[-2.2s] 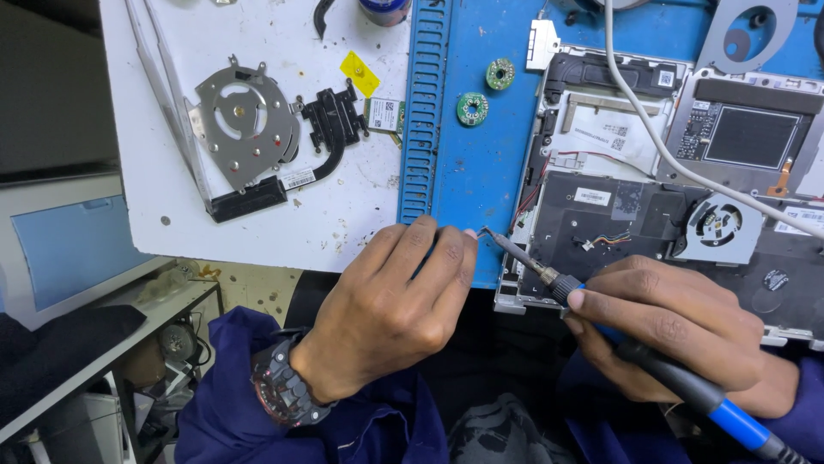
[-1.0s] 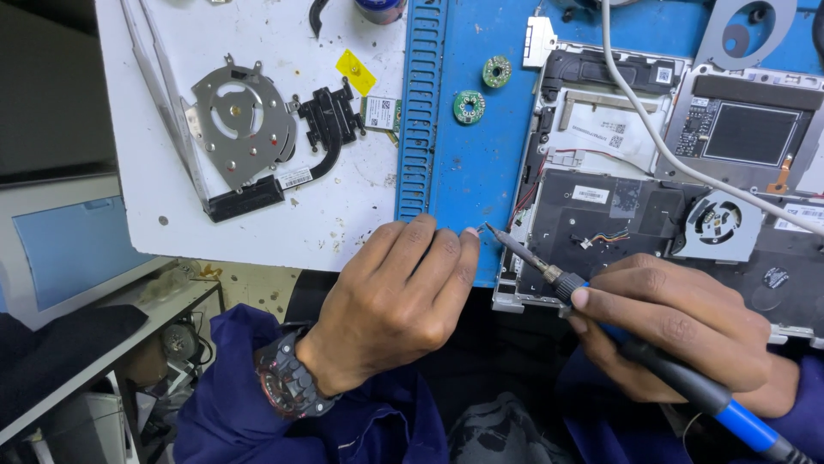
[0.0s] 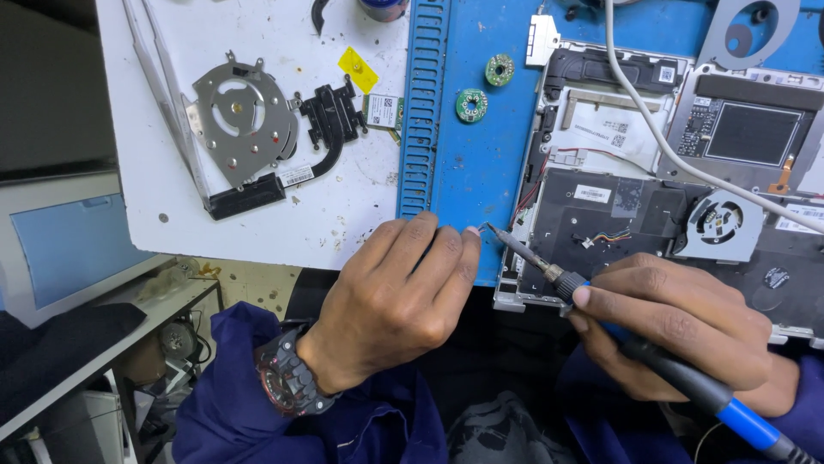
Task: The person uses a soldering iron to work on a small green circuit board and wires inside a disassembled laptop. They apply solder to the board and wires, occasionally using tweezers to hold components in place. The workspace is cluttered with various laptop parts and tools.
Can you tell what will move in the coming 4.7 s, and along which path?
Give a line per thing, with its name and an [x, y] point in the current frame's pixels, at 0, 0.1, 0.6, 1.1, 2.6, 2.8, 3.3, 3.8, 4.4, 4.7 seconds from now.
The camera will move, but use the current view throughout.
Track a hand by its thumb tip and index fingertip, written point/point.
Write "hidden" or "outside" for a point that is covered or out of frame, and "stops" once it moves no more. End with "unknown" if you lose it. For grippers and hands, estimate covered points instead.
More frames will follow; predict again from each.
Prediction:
blue and black soldering iron: [633, 343] [633, 343] [632, 342] [631, 343] [805, 397] outside outside outside outside outside
thin dark wire bundle: [482, 228] [481, 228] [480, 229] [481, 228] [493, 245] [506, 264] [485, 343] [478, 160] [457, 147] [457, 147]
left hand: [472, 232]/[465, 240] [472, 232]/[465, 240] [472, 234]/[466, 239] [469, 234]/[468, 238] [490, 264]/[487, 260] [507, 296]/[503, 288] [505, 346]/[484, 337] [464, 189]/[487, 139] [425, 150]/[448, 113] [391, 158]/[427, 68]
right hand: [570, 311]/[572, 298] [567, 308]/[572, 296] [568, 311]/[570, 298] [567, 309]/[571, 298] [723, 376]/[736, 339] [776, 380]/[791, 346] outside outside outside [812, 317]/[809, 289]

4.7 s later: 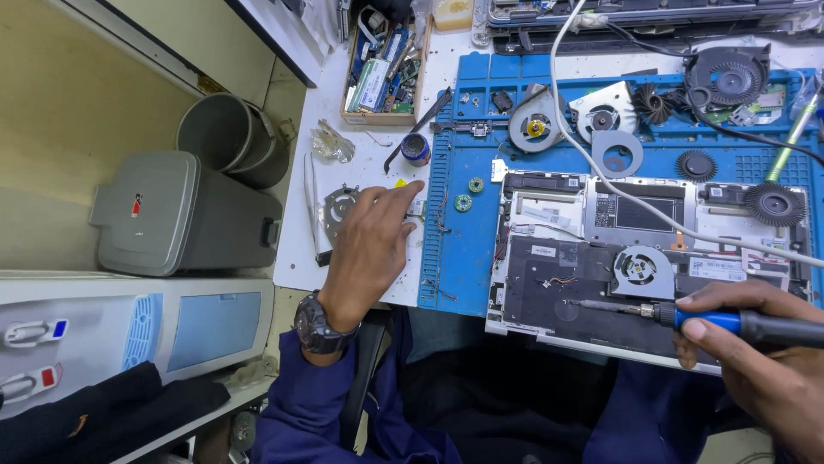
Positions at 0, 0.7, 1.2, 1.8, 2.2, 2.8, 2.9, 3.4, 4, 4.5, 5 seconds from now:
blue and black soldering iron: [718, 321] [716, 318] [718, 317] [717, 316] [717, 317] [719, 314] [720, 315] [718, 316] [726, 316] [745, 301] [750, 295]
multicolored wires with white connector: [558, 281] [558, 281] [558, 281] [558, 281] [558, 281] [558, 281] [558, 281] [558, 281] [558, 281] [565, 282] [578, 281]
small wireless card with white label: [414, 208] [414, 208] [414, 208] [414, 208] [414, 208] [407, 211] [408, 208] [413, 186] [421, 185] stops
left hand: [408, 222]/[420, 181] [412, 208]/[434, 179] [415, 230]/[430, 185] [419, 248]/[428, 186] [414, 237]/[424, 191] [424, 229]/[433, 218] [426, 233]/[431, 218] [408, 215]/[412, 179] [436, 237]/[448, 212] [532, 287]/[539, 280] [554, 275]/[564, 268]
right hand: [684, 321]/[684, 305] [688, 318]/[683, 303] [693, 317]/[686, 302] [687, 314]/[684, 300] [689, 316]/[688, 299] [688, 312]/[690, 298] [689, 313]/[687, 297] [686, 313]/[685, 296] [691, 309]/[694, 298] [709, 290]/[713, 280] [708, 287]/[714, 277]

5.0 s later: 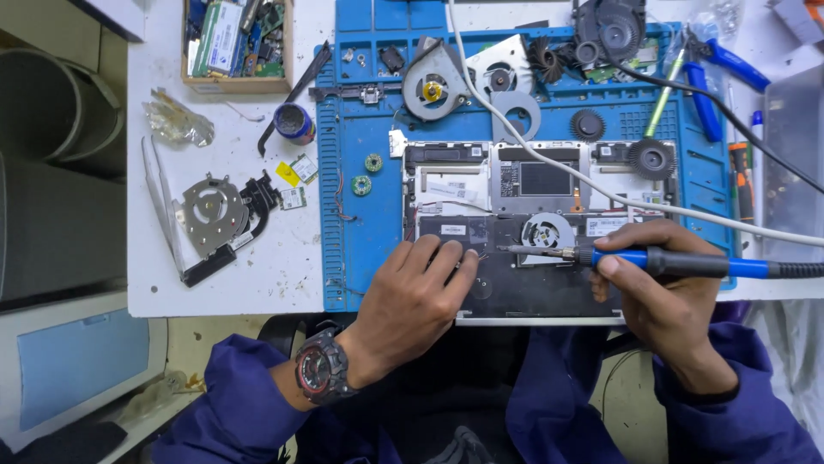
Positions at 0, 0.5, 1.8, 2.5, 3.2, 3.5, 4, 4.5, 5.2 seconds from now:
blue and black soldering iron: [637, 260] [652, 247] [643, 256] [646, 259] [705, 249] [699, 248] [679, 246] stops
laptop fan housing with yellow center: [434, 86] [434, 86] [434, 86] [434, 86] [434, 86] [434, 86] [437, 83] [419, 56] [408, 57]
left hand: [459, 262]/[468, 252] [468, 271]/[458, 270] [298, 255]/[311, 233] [303, 261]/[308, 252] [441, 237]/[440, 194] [453, 166]/[455, 98] [451, 121]/[429, 33] [430, 86]/[404, 2] [412, 89]/[405, 13]
right hand: [601, 257]/[606, 245] [618, 241]/[618, 229] [610, 252]/[613, 241] [612, 254]/[614, 244] [661, 236]/[648, 239] [654, 235]/[640, 235] [637, 235]/[625, 234] [643, 238]/[632, 234] [633, 239]/[627, 234]

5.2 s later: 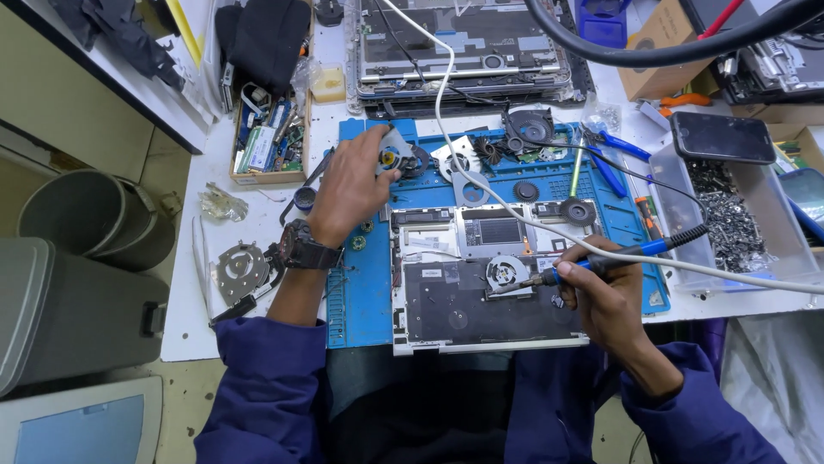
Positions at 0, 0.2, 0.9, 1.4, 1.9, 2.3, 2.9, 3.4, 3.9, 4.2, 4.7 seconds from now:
blue and black soldering iron: [592, 266] [588, 266] [582, 266] [582, 265] [586, 267] [600, 264] [616, 272] [612, 274] [607, 275] stops
left hand: [394, 172]/[386, 128] [408, 175]/[400, 133] [368, 174]/[379, 155] [368, 175]/[376, 154] [371, 175]/[381, 155] [437, 206]/[432, 182] [520, 151]/[526, 136] [518, 127]/[541, 114] [527, 151]/[538, 142] [526, 154]/[534, 139] [520, 138]/[554, 116]
right hand: [559, 262]/[557, 260] [556, 261]/[554, 259] [556, 263]/[560, 265] [554, 263]/[560, 265] [560, 260]/[556, 261] [575, 257]/[567, 264] [584, 266]/[576, 272] [584, 266]/[578, 272] [575, 268]/[570, 277] stops

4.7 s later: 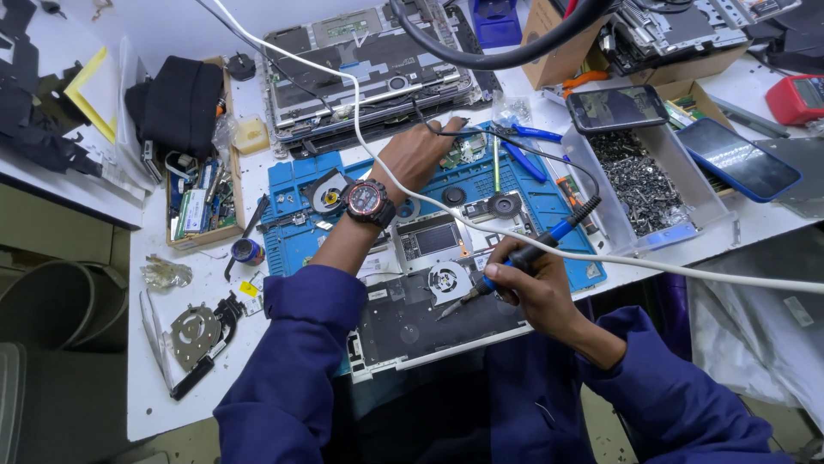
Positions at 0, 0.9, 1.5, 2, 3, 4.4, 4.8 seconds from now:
blue and black soldering iron: [516, 263] [516, 264] [515, 264] [515, 267] [482, 268] [483, 270] [483, 289]
left hand: [429, 149]/[453, 124] [441, 159]/[460, 141] [425, 154]/[443, 138] [416, 235]/[429, 206] [324, 331]/[318, 311] [319, 323]/[313, 296] [305, 357]/[294, 337]
right hand: [488, 263]/[487, 271] [489, 264]/[486, 271] [489, 263]/[488, 270] [486, 265]/[487, 269] [466, 274]/[464, 271] [463, 279]/[463, 278] [473, 292]/[467, 288]

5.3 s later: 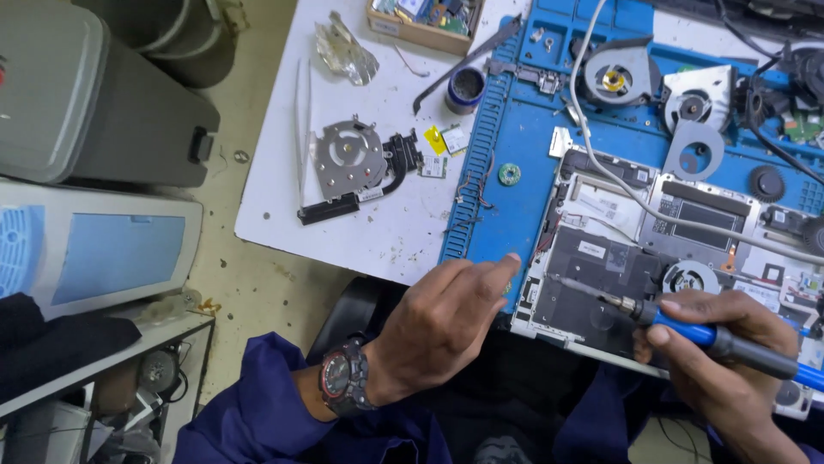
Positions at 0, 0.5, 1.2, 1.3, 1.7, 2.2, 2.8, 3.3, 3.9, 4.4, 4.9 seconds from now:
blue and black soldering iron: [695, 333] [644, 330] [635, 339] [632, 340] [631, 342] [695, 351] [776, 360] [809, 385] [795, 380] [727, 365] [737, 359]
small round green circuit board: [506, 287] [515, 277] hidden hidden hidden [498, 284] [489, 284] stops
multicolored wires with white connector: [463, 189] [463, 189] [463, 189] [463, 189] [463, 189] [463, 189] hidden hidden [445, 286] [452, 296] [459, 306]
left hand: [497, 294]/[517, 261] [501, 270]/[512, 245] [500, 264]/[511, 243] [503, 264]/[512, 244] [504, 265]/[513, 244] [512, 282]/[509, 247] [488, 171]/[488, 157] [491, 178]/[478, 175] [459, 271]/[463, 260] [526, 327]/[513, 275] [494, 290]/[514, 267]
right hand: [652, 328]/[664, 313] [608, 331]/[615, 307] [603, 349]/[602, 321] [599, 351]/[600, 323] [598, 350]/[598, 324] [656, 351]/[666, 329] [724, 357]/[740, 336] [742, 372]/[763, 358] [735, 369]/[750, 357] [687, 368]/[694, 340] [678, 354]/[685, 334]

